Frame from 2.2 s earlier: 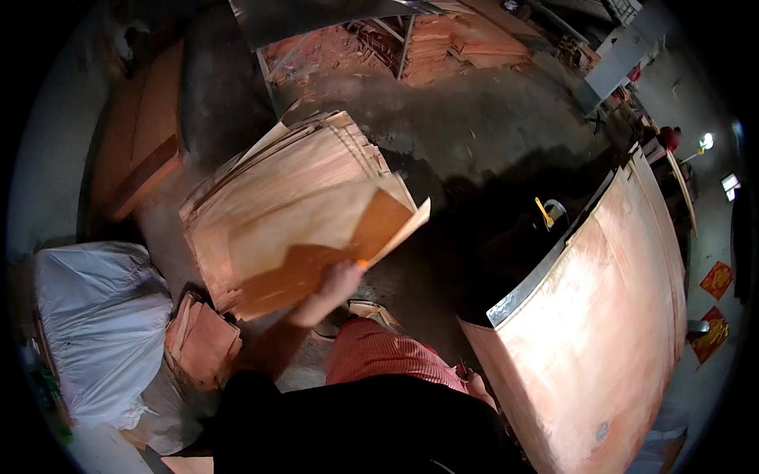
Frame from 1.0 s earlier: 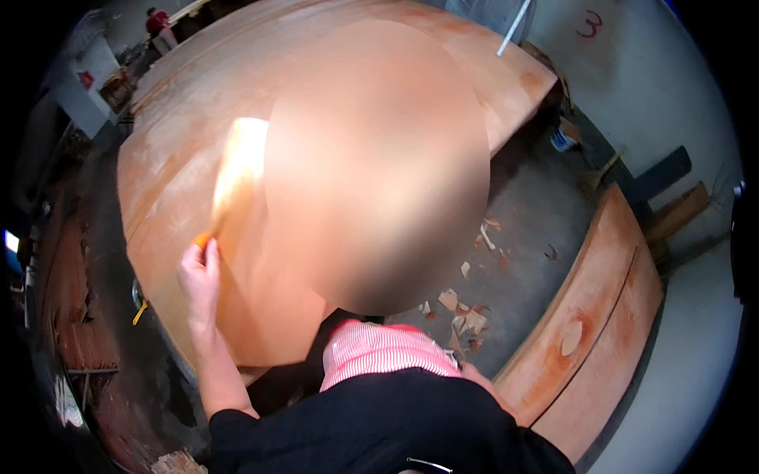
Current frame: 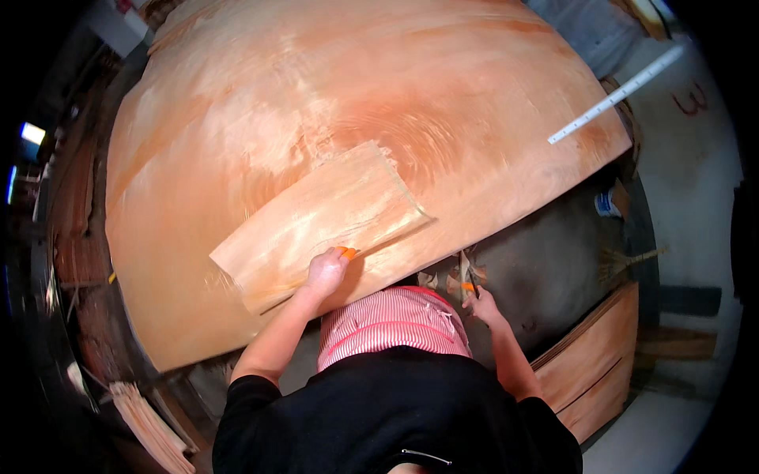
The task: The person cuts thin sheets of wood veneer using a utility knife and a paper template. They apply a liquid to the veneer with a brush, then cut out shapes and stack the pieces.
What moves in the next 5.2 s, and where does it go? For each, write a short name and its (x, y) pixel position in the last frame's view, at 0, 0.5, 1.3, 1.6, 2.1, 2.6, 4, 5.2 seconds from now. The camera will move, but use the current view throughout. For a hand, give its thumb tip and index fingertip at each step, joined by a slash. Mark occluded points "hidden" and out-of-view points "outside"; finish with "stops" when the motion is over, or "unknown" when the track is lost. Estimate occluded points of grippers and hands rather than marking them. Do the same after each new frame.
black utility knife: (472, 282) (458, 226) (411, 165) (410, 163) (325, 205) (373, 218) (354, 160) (429, 190)
left hand: (346, 262)/(351, 252) (314, 206)/(304, 192) (305, 187)/(301, 181) (308, 201)/(293, 187) (304, 204)/(294, 190) (316, 204)/(296, 191) (323, 199)/(310, 182) (328, 199)/(318, 180)
right hand: (470, 293)/(469, 290) (457, 234)/(452, 232) (406, 178)/(413, 179) (408, 176)/(408, 170) (345, 215)/(349, 218) (396, 214)/(391, 215) (376, 152)/(372, 153) (428, 191)/(429, 187)

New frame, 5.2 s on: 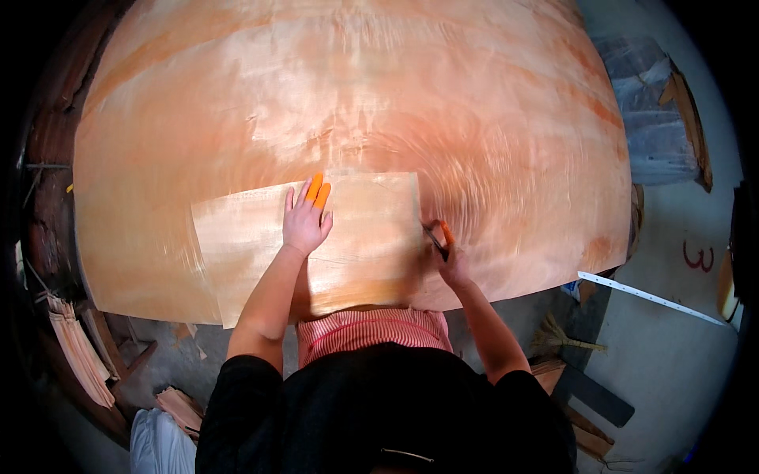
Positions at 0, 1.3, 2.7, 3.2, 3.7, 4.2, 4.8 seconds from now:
small rectangular veneer sheet: (320, 249) (328, 204) (292, 82) stops
black utility knife: (438, 243) (471, 292) (521, 252) (421, 250) (417, 277) (446, 245) (423, 229)
white paper tape strip: (629, 289) (629, 289) (535, 257) (411, 272) (404, 277) (422, 248) (410, 241)
left hand: (328, 214)/(326, 187) (235, 184)/(231, 181) (347, 223)/(346, 198) (406, 260)/(409, 264) (387, 256)/(386, 236) (393, 253)/(396, 218) (396, 252)/(405, 218)
right hand: (437, 246)/(439, 238) (460, 292)/(470, 287) (533, 235)/(529, 242) (410, 267)/(406, 259) (415, 290)/(415, 292) (428, 254)/(425, 257) (408, 241)/(408, 244)

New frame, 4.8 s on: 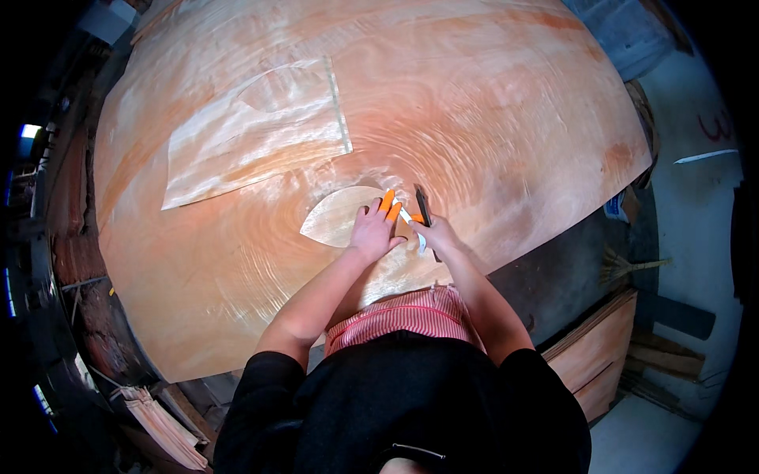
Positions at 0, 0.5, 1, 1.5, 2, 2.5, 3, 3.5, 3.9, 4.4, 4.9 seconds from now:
small rectangular veneer sheet: (259, 134) (259, 134) (259, 134) (259, 134) (259, 134) (259, 134) (259, 134) (259, 134) (254, 139) (261, 247) (251, 355)
black utility knife: (423, 209) (438, 190) (363, 184) (390, 202) (397, 232) (347, 218) (325, 220) (369, 203) (413, 231) (399, 257) (385, 301)
white paper tape strip: (412, 224) (427, 209) (357, 202) (388, 218) (390, 239) (334, 232) (327, 227) (368, 229) (373, 256) (379, 289) (385, 320)
left hand: (402, 239)/(397, 205) (386, 226)/(374, 199) (345, 219)/(338, 199) (344, 216)/(344, 202) (383, 269)/(375, 240) (335, 258)/(317, 235) (332, 259)/(310, 235) (302, 230)/(292, 214) (240, 188)/(239, 178) (271, 298)/(266, 295) (277, 396)/(271, 394)
right hand: (413, 225)/(416, 228) (432, 207)/(436, 215) (355, 200)/(357, 203) (391, 221)/(396, 222) (404, 241)/(410, 244) (348, 235)/(347, 235) (330, 236)/(333, 230) (373, 221)/(373, 223) (412, 248)/(407, 247) (401, 275)/(402, 278) (392, 320)/(387, 320)

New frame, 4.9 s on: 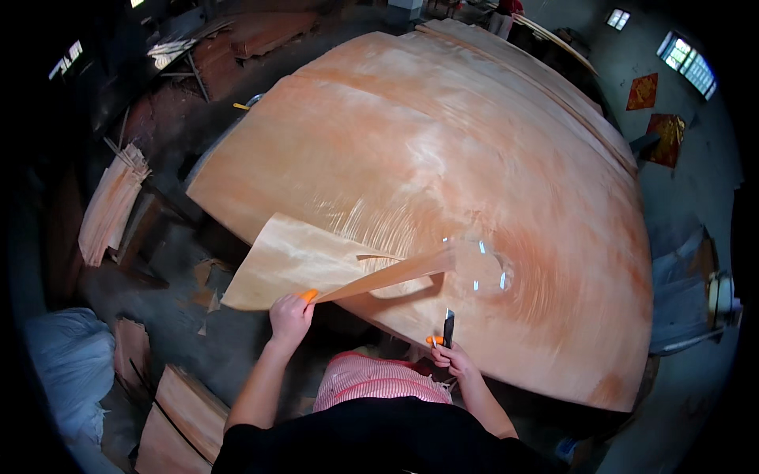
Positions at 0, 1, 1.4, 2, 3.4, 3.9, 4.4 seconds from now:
small rectangular veneer sheet: (326, 263) (222, 336) (160, 291) (115, 215) hidden hidden hidden
black utility knife: (448, 331) (353, 334) (256, 258) (237, 169) (256, 151) (267, 149) (245, 175)
white paper tape strip: (434, 342) (340, 334) (247, 262) (231, 168) (251, 150) (261, 148) (253, 143)
left hand: (315, 304)/(313, 298) (184, 355)/(183, 352) (136, 310)/(136, 311) (94, 230)/(95, 233) (153, 133)/(156, 132) (233, 128)/(243, 125) (229, 148)/(249, 144)
right hand: (438, 347)/(432, 345) (346, 338)/(340, 337) (252, 264)/(250, 267) (234, 171)/(231, 174) (249, 151)/(253, 153) (259, 149)/(261, 154) (240, 171)/(241, 177)

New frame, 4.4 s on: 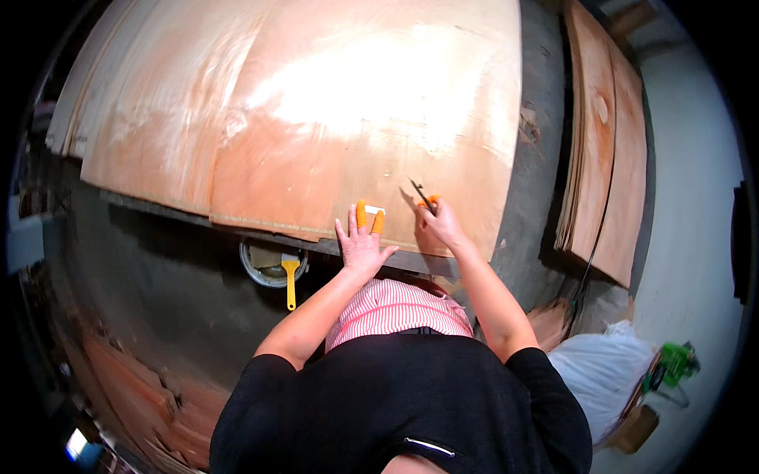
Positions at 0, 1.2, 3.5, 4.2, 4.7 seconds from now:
black utility knife: (423, 198) hidden hidden (616, 234) (558, 134)
long black rod: (612, 166) (612, 166) (638, 203) (627, 175) (538, 81)
left hand: (393, 248)/(378, 214) (511, 242)/(517, 223) (574, 276)/(565, 273) (530, 307)/(520, 302) (503, 301)/(490, 295)
right hand: (419, 209)/(422, 207) (525, 307)/(520, 309) (589, 269)/(586, 269) (611, 237)/(607, 233) (552, 136)/(544, 138)

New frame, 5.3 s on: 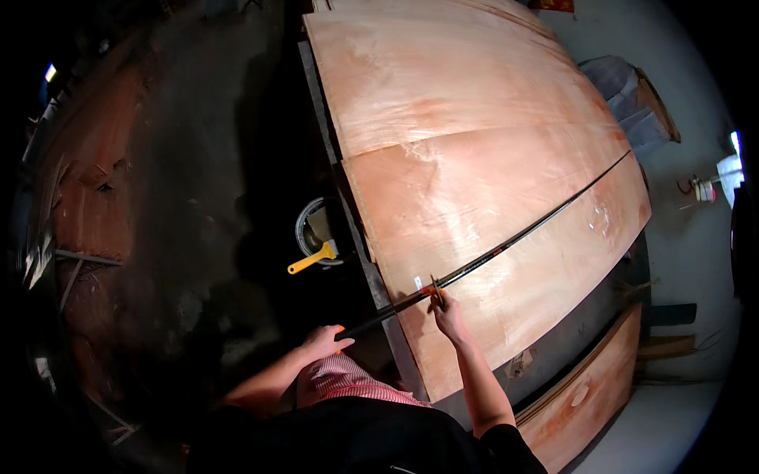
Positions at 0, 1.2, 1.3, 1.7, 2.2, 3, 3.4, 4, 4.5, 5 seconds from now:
black utility knife: (436, 293) (457, 397) (449, 398) (435, 391) (435, 406) (437, 395) (430, 395) (427, 393) (438, 406) (464, 454)
long black rod: (486, 255) (372, 318) (371, 317) (383, 306) (383, 310) (389, 340) (389, 340) (389, 340) (389, 340) hidden
large veneer sheet with knot: (498, 237) (520, 276) (525, 272) (523, 277) (515, 292) stops
yellow-handled brush: (313, 257) (313, 257) (313, 257) (313, 257) (313, 257) (309, 254) (314, 245) (308, 242) (335, 234) (498, 288)
left hand: (353, 342)/(345, 335) (345, 326)/(333, 327) (349, 322)/(337, 322) (372, 306)/(365, 303) (370, 317)/(365, 311) (299, 255)/(298, 264) (301, 245)/(294, 246) (295, 239)/(290, 241) (313, 242)/(313, 250) (478, 292)/(475, 299)
right hand: (433, 299)/(426, 293) (455, 388)/(456, 381) (448, 390)/(448, 382) (429, 385)/(430, 376) (429, 399)/(430, 391) (426, 397)/(425, 392) (419, 399)/(418, 391) (417, 396)/(416, 389) (433, 407)/(432, 402) (456, 454)/(455, 450)

